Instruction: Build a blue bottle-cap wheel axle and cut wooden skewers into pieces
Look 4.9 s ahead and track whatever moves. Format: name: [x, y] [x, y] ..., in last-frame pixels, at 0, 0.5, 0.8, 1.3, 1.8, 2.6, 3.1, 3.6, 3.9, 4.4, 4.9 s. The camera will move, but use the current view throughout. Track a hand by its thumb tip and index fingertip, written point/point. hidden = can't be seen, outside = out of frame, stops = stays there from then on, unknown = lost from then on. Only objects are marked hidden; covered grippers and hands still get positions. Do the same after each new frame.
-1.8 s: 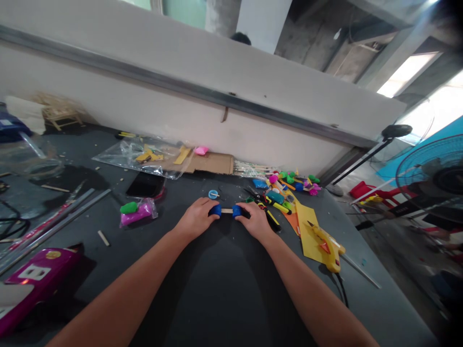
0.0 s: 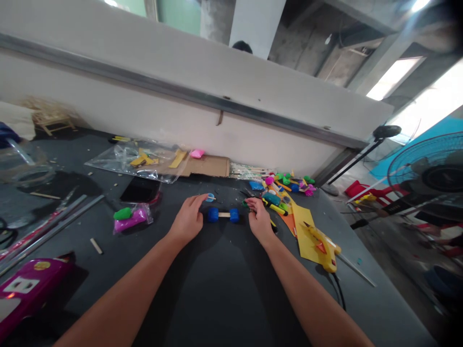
left hand: [196, 213]/[209, 196] [192, 205]/[195, 191] [192, 204]/[196, 192] [193, 203]/[195, 192] [192, 203]/[195, 193] [193, 203]/[196, 194] stops
right hand: [251, 214]/[247, 200] [249, 204]/[237, 199] [253, 198]/[248, 199] [260, 210]/[257, 212] [255, 207]/[251, 202] [249, 204]/[248, 206] [248, 204]/[250, 207] stops

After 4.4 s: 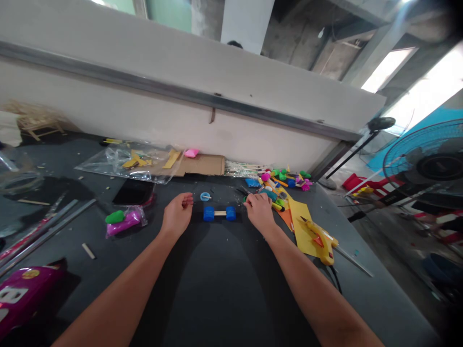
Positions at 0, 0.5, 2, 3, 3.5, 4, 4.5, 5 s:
green bottle cap: hidden hidden [244, 221] [239, 198] stops
left hand: [189, 204]/[193, 195] [189, 204]/[193, 196] [196, 204]/[201, 201] [208, 220]/[211, 202] [209, 221]/[211, 201] [209, 221]/[212, 202] [208, 220]/[213, 205] [208, 218]/[212, 207]
right hand: [246, 203]/[248, 204] [247, 202]/[248, 203] [240, 228]/[245, 218] [230, 221]/[228, 201] [242, 210]/[239, 201] [246, 203]/[240, 201] [230, 220]/[229, 203] [230, 220]/[229, 207]

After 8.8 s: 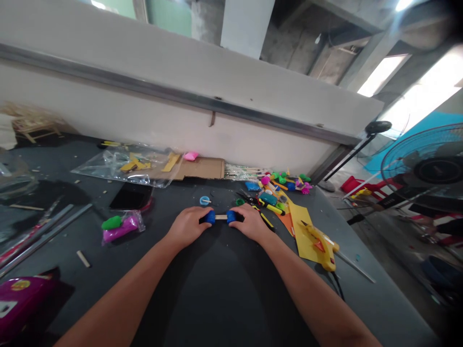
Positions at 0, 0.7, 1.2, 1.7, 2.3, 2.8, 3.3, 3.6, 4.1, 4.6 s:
left hand: [209, 223]/[215, 212] [211, 223]/[215, 209] [211, 223]/[213, 209] [209, 222]/[212, 211] [209, 222]/[213, 211] [209, 222]/[213, 211] [210, 224]/[214, 208] [210, 224]/[213, 210] [204, 222]/[213, 206] [190, 214]/[198, 198]

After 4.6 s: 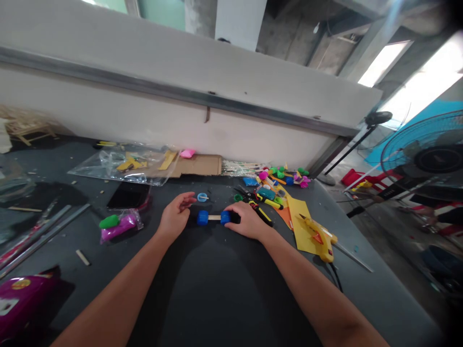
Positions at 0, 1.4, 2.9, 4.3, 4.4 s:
left hand: [187, 211]/[194, 195] [187, 198]/[185, 211] [192, 198]/[189, 212] stops
right hand: [226, 226]/[224, 213] [327, 225]/[327, 228] [265, 181]/[269, 181] [313, 195]/[314, 191] [319, 208]/[322, 208]

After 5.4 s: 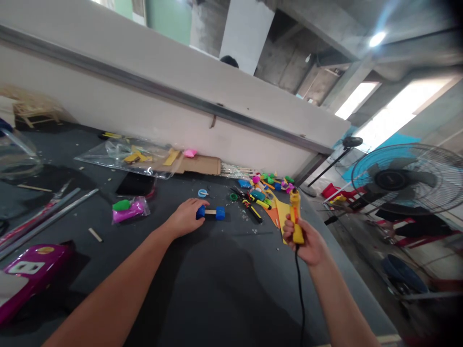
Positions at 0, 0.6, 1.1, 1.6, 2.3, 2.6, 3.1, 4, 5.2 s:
yellow hot glue gun: [296, 212] [246, 198] [247, 202] [236, 207] [233, 207] [234, 207] [235, 211] [253, 200] [300, 229]
right hand: [296, 219]/[291, 217] [240, 208]/[237, 209] [241, 215]/[239, 211] [232, 216]/[234, 219] [230, 215]/[235, 217] [231, 216]/[235, 217] [233, 220]/[233, 220] [243, 206]/[243, 209] [302, 232]/[302, 234]

